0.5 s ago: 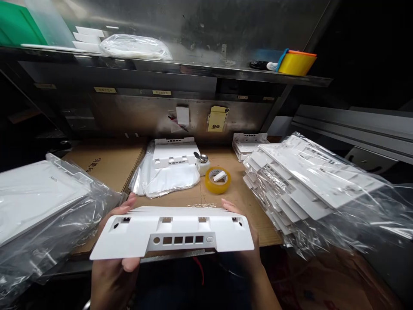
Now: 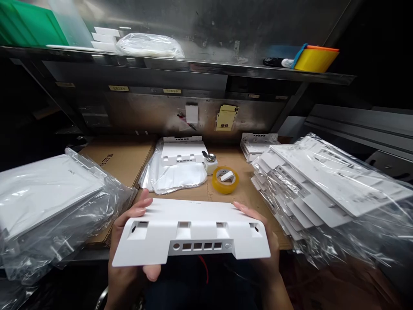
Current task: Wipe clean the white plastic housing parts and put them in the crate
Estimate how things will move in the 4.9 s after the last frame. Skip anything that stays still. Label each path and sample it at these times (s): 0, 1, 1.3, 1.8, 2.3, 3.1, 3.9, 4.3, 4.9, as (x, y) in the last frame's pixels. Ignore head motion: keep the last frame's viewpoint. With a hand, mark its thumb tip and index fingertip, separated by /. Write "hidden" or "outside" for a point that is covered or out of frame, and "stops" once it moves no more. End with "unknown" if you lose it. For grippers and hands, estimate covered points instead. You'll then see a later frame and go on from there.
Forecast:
white plastic housing panel: (192, 232) (182, 223) (183, 222) (200, 215) (193, 217) (190, 223) (189, 227) (178, 219) (171, 196)
small white wiping pad: (226, 177) (226, 177) (226, 177) (226, 177) (226, 177) (226, 177) (226, 177) (226, 177) (223, 165)
left hand: (154, 265)/(142, 212) (158, 218)/(147, 198) (152, 214)/(142, 212) (153, 219)/(164, 213) unknown
right hand: (243, 228)/(243, 211) (239, 222)/(232, 210) (239, 225)/(233, 212) (254, 225)/(254, 209) (261, 233)/(248, 214) (259, 238)/(249, 221) (242, 227)/(234, 218) (236, 203)/(230, 197) (221, 167)/(221, 164)

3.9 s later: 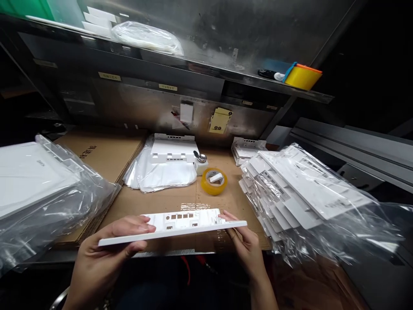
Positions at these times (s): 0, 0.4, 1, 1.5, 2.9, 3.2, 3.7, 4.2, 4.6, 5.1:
white plastic housing panel: (174, 226) (164, 218) (158, 194) (160, 193) (158, 191) (156, 190) (160, 194) (153, 209) (158, 210) (158, 199)
small white wiping pad: (216, 177) (216, 177) (213, 166) (205, 156) (178, 183) (179, 180) (169, 200) (259, 164) (238, 184) (201, 193)
left hand: (145, 236)/(144, 235) (137, 226)/(133, 225) (154, 211)/(155, 201) (157, 208)/(157, 199) (155, 205)/(158, 195) (153, 207)/(156, 197) (153, 214)/(159, 203) (147, 219)/(141, 218) (152, 222)/(145, 222) (115, 227)/(123, 193)
right hand: (227, 228)/(220, 219) (223, 204)/(218, 198) (211, 168)/(212, 166) (204, 156)/(205, 158) (171, 181)/(168, 182) (170, 182)/(167, 184) (169, 196)/(165, 195) (256, 158)/(258, 158) (239, 188)/(236, 182) (199, 198)/(195, 196)

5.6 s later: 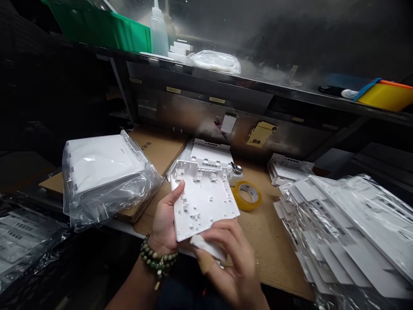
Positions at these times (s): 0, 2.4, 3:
white plastic housing panel: (203, 202) (197, 231) (226, 230)
small white wiping pad: (208, 247) (269, 209) (246, 195)
left hand: (186, 183)/(205, 177) (178, 219)/(178, 206) (231, 213)/(223, 189)
right hand: (203, 249)/(202, 241) (267, 206)/(263, 201) (250, 203)/(249, 195)

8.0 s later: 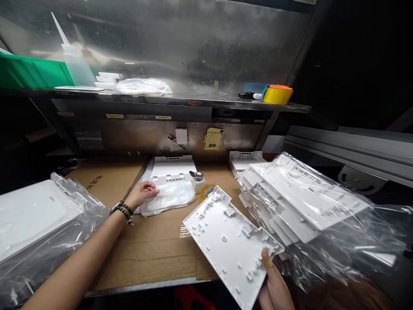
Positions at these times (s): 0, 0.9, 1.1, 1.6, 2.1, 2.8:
white plastic housing panel: (231, 243) (172, 251) (188, 235) (202, 239) (215, 243) (227, 266)
clear plastic bag: (166, 197) (173, 195) (176, 202) (186, 222) (195, 215) (194, 217)
left hand: (159, 188)/(157, 188) (167, 203)/(167, 204) (176, 203)/(173, 203) (179, 207)/(193, 191) (188, 210)/(201, 194) (193, 250)/(207, 219)
right hand: (262, 248)/(250, 240) (208, 219)/(193, 222) (219, 219)/(202, 223) unknown

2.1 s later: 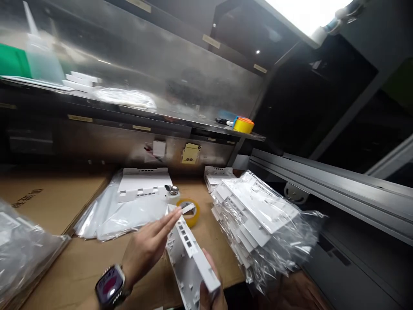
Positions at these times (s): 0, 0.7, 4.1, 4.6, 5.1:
white plastic housing panel: (190, 261) (202, 282) hidden hidden hidden
left hand: (165, 226)/(181, 208) (168, 270)/(186, 234) outside/(332, 309) unknown
right hand: (201, 273)/(201, 254) (250, 286)/(239, 262) unknown

